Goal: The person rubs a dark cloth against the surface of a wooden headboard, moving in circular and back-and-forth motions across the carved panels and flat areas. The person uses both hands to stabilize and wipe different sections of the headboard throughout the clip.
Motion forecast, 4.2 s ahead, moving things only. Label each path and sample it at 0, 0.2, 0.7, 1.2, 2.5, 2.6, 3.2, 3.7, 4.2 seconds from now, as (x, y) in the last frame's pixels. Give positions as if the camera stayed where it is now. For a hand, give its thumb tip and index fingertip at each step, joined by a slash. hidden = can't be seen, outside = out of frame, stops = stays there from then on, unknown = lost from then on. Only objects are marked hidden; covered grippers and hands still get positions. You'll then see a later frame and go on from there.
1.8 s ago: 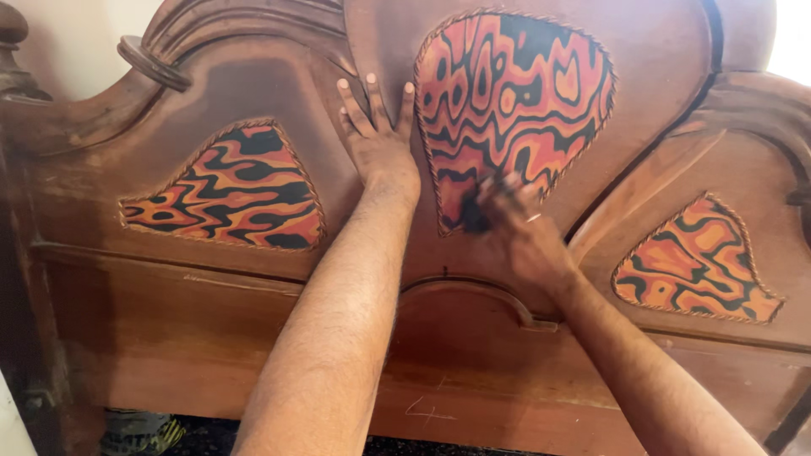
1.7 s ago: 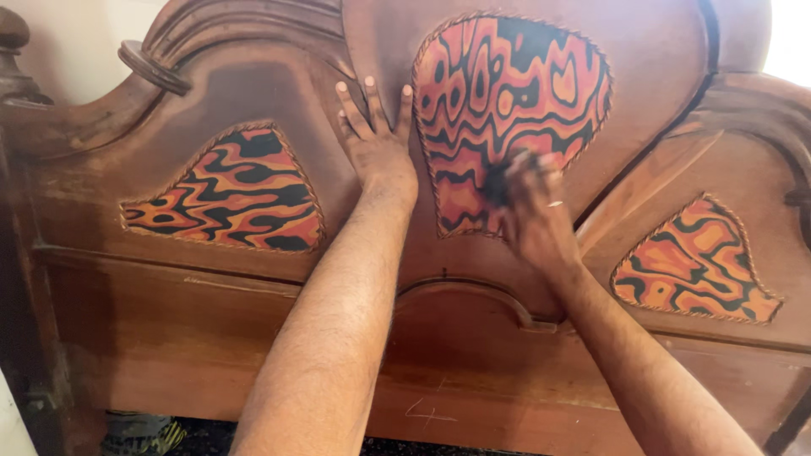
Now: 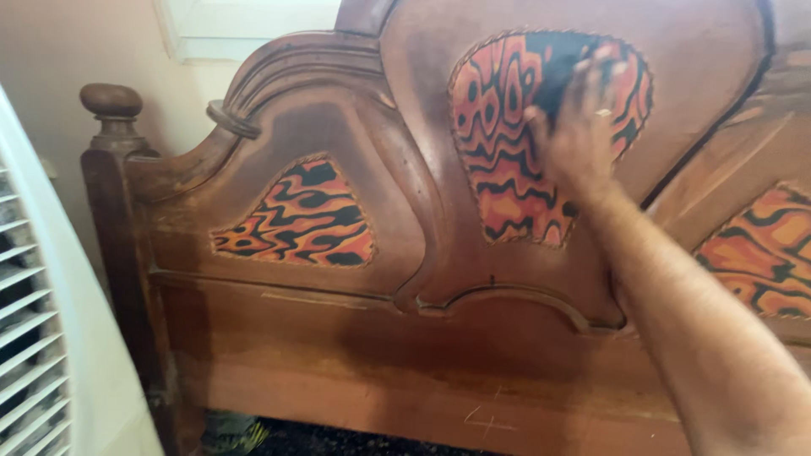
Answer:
dark cloth: (564, 79) (471, 176) (588, 86) (572, 46) (523, 133) stops
right hand: (524, 117)/(577, 63) (476, 212)/(482, 159) (540, 116)/(581, 71) (540, 83)/(561, 36) (505, 165)/(509, 125) stops

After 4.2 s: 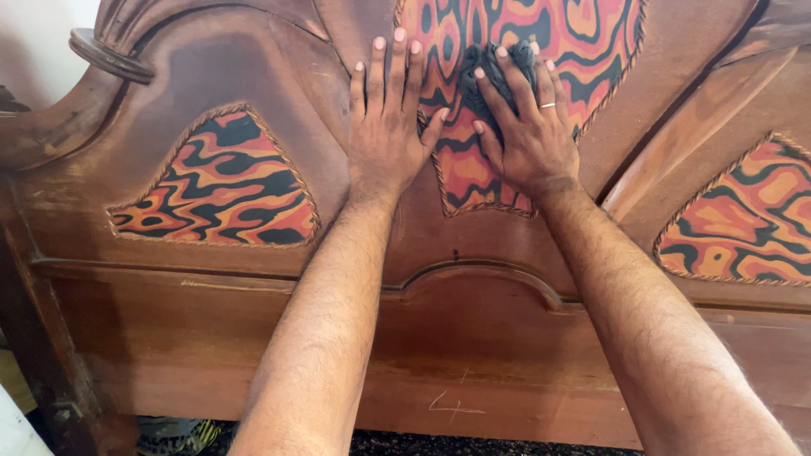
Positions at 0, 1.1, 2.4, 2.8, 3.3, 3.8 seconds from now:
dark cloth: (494, 80) (488, 81) (513, 69) (488, 87) (530, 56) (484, 93)
right hand: (476, 125)/(479, 72) (478, 123)/(495, 67) (490, 112)/(516, 52) (477, 128)/(492, 72) (481, 123)/(503, 57) (463, 147)/(469, 85)

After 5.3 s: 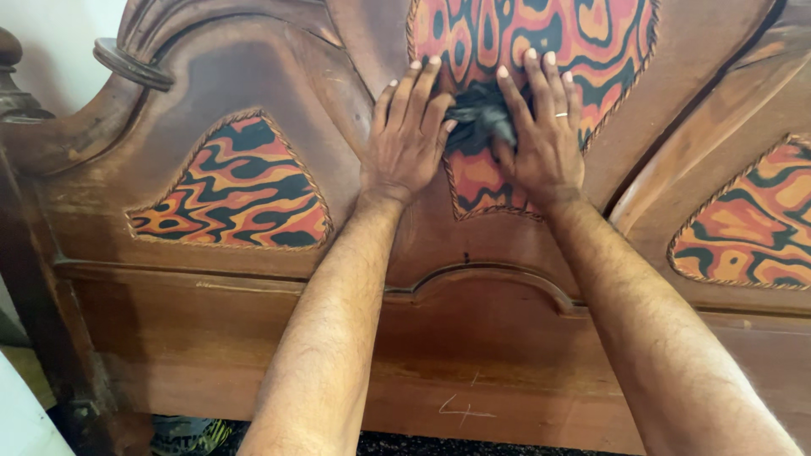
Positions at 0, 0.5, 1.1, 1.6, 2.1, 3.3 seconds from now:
dark cloth: (483, 117) (510, 102) (517, 110) (530, 212) (530, 295) (564, 352)
left hand: (450, 123)/(445, 95) (436, 108)/(418, 52) (450, 120)/(435, 51) (472, 308)/(463, 224) (437, 445)/(422, 389) (496, 362)/(503, 325)
right hand: (492, 136)/(508, 66) (530, 116)/(512, 63) (537, 134)/(497, 87) (534, 245)/(516, 194) (560, 319)/(536, 283) (579, 352)/(573, 331)

